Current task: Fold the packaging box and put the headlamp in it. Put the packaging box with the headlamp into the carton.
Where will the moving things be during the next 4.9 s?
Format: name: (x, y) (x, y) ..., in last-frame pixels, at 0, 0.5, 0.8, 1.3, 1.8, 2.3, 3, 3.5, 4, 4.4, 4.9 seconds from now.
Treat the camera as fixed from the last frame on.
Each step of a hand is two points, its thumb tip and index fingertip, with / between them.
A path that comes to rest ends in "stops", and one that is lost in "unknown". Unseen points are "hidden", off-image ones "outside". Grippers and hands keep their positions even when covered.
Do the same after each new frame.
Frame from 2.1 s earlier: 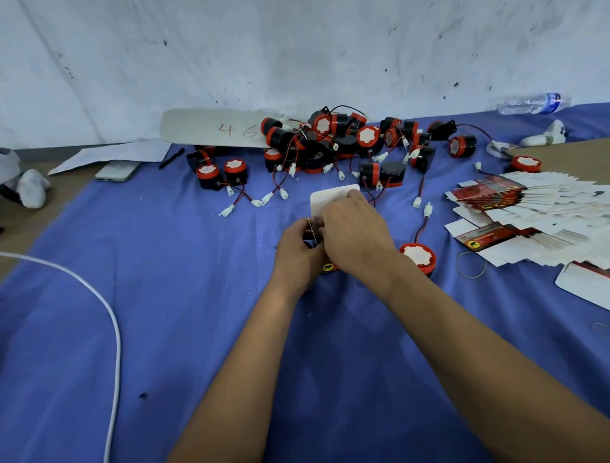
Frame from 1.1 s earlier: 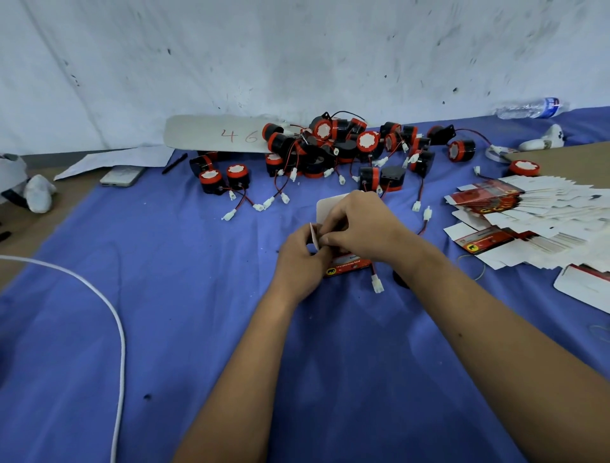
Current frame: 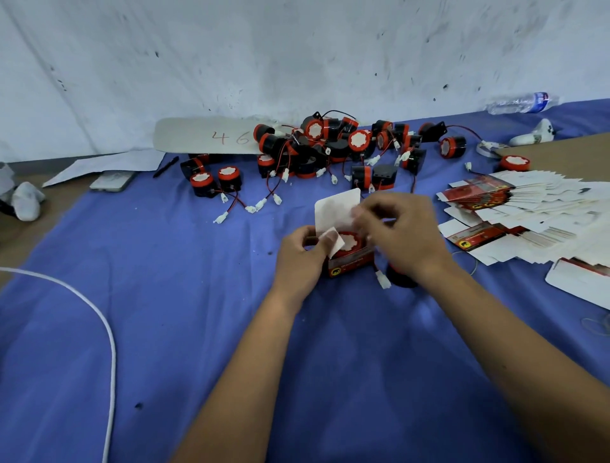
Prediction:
red and white packaging box: (345, 250) (334, 254) (311, 255) (317, 261) (314, 262) (309, 260) (315, 255) (362, 248) hidden hidden hidden
left hand: (331, 230)/(334, 237) (316, 241)/(319, 224) (287, 253)/(306, 236) (310, 269)/(312, 248) (308, 287)/(305, 243) (316, 277)/(297, 230) (295, 265)/(304, 258) (359, 259)/(349, 253) outside outside outside
right hand: (356, 206)/(356, 219) (337, 241)/(340, 234) (308, 264)/(316, 246) (317, 265)/(330, 261) (312, 266)/(303, 242) (320, 257)/(297, 235) (326, 261)/(324, 260) (381, 249)/(379, 243) unknown

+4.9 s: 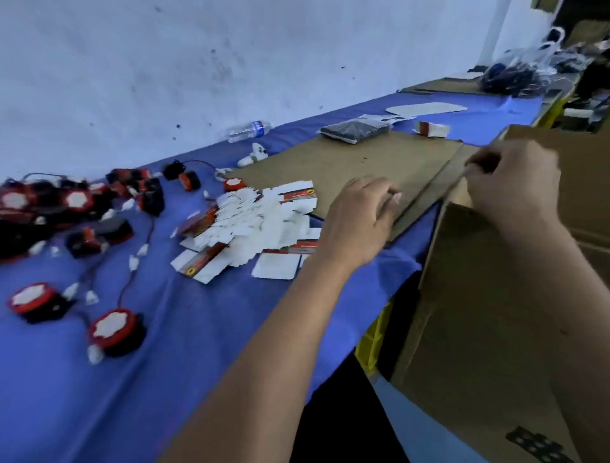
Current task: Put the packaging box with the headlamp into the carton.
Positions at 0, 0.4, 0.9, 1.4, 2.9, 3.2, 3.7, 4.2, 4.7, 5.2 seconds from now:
red and white packaging box: hidden hidden hidden (171, 223) outside outside outside outside outside outside
red and black headlamp: (38, 303) (38, 303) (52, 280) (106, 248) (86, 258) stops
left hand: (393, 196)/(394, 195) (62, 255)/(80, 258) (95, 277)/(90, 284) (108, 234)/(115, 242) outside outside outside outside outside outside
right hand: (475, 169)/(475, 166) (89, 321)/(110, 298) (167, 230)/(159, 208) (173, 205)/(182, 213) outside outside outside outside outside outside

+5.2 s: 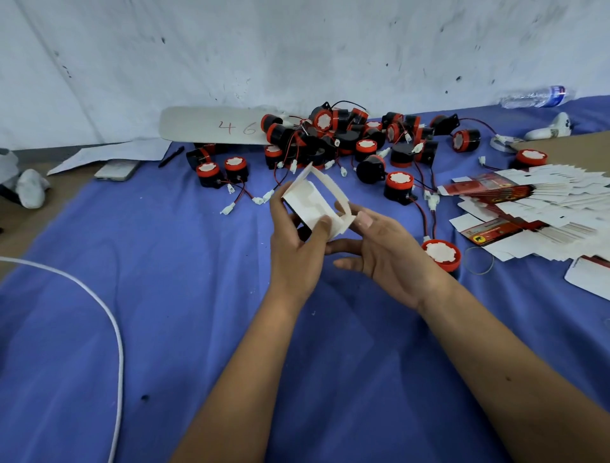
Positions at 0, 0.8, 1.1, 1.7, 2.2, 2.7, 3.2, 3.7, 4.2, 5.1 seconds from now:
red and white packaging box: (317, 203) (347, 211) (326, 213) (345, 213) (347, 219) (353, 227) (357, 231) (354, 220) (333, 238) (331, 257)
red and black headlamp: (441, 258) (441, 258) (441, 258) (441, 258) (441, 258) (441, 258) (441, 258) (441, 258) (441, 258) (331, 221)
left hand: (323, 222)/(300, 186) (354, 230)/(345, 182) (343, 231)/(321, 184) (354, 234)/(350, 193) (361, 240)/(346, 185) (363, 256)/(345, 185) (369, 255)/(353, 195) (343, 251)/(345, 212) (306, 235)/(312, 229) (312, 237)/(324, 236)
right hand: (351, 217)/(327, 209) (358, 209)/(352, 187) (364, 203)/(341, 207) (350, 217)/(356, 216) (349, 215)/(342, 208) (350, 222)/(346, 214) (359, 227)/(357, 213) (346, 243)/(347, 223) (434, 224)/(386, 215) (313, 241)/(322, 203)

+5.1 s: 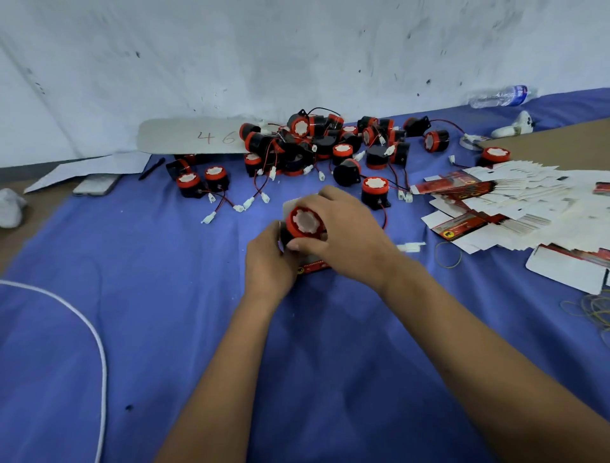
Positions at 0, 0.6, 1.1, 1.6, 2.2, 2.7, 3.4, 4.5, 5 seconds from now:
red and white packaging box: (309, 260) (309, 245) (304, 239) (309, 244) (308, 242) (300, 233) (311, 230) (316, 242) (334, 247)
red and black headlamp: (304, 225) (310, 236) (305, 234) hidden hidden hidden hidden hidden (333, 241)
left hand: (290, 241)/(301, 240) (305, 234)/(303, 229) (306, 237)/(304, 239) (299, 232)/(310, 236) (302, 235)/(308, 237) (299, 236)/(300, 245) (299, 244)/(305, 244) (297, 234)/(309, 250) (320, 230)/(320, 240)
right hand: (288, 245)/(296, 209) (328, 229)/(326, 229) (327, 236)/(326, 235) (320, 223)/(320, 216) (319, 223)/(313, 218) (316, 225)/(310, 224) (299, 231)/(313, 250) (324, 244)/(321, 254) (381, 179)/(369, 189)

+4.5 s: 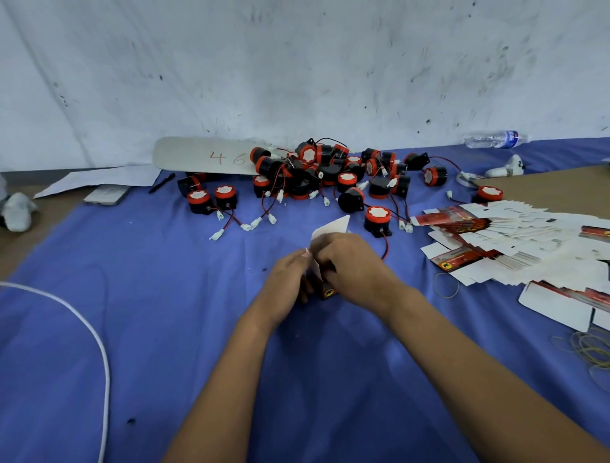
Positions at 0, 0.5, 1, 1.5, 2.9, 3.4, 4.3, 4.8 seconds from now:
red and white packaging box: (322, 265) (339, 272) (335, 278) (333, 281) (333, 273) (329, 275) (327, 268) (325, 281)
left hand: (305, 257)/(315, 273) (326, 254)/(325, 264) (301, 266)/(327, 258) (330, 289)/(327, 266) (330, 287)/(325, 255) (322, 275)/(324, 252) (312, 269)/(317, 259) (321, 287)/(339, 272)
right hand: (330, 268)/(327, 277) (387, 210)/(376, 219) (349, 265)/(337, 257) (335, 290)/(335, 266) (336, 276)/(329, 255) (342, 270)/(325, 251) (347, 276)/(338, 267) (338, 288)/(327, 263)

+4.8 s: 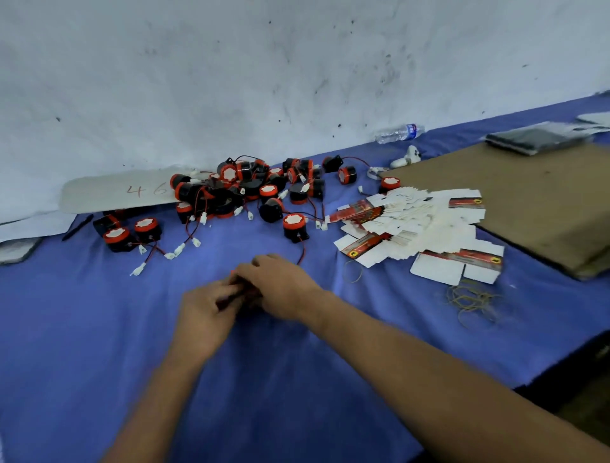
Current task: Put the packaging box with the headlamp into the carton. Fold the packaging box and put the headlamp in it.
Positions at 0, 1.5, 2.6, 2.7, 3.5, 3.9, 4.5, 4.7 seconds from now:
red and white packaging box: hidden hidden (257, 282) (238, 288) (223, 293) (243, 257) (240, 260) (236, 267)
left hand: (238, 299)/(252, 281) (463, 220)/(473, 202) (221, 254)/(243, 266) (223, 274)/(230, 270) (205, 287)/(213, 280) (211, 260)/(211, 245) (249, 284)/(189, 221) (245, 292)/(220, 226)
right hand: (255, 296)/(242, 275) (526, 189)/(514, 194) (263, 234)/(263, 244) (247, 240)/(248, 235) (208, 332)/(216, 245) (244, 253)/(251, 241) (244, 251)/(230, 266) (240, 253)/(221, 273)

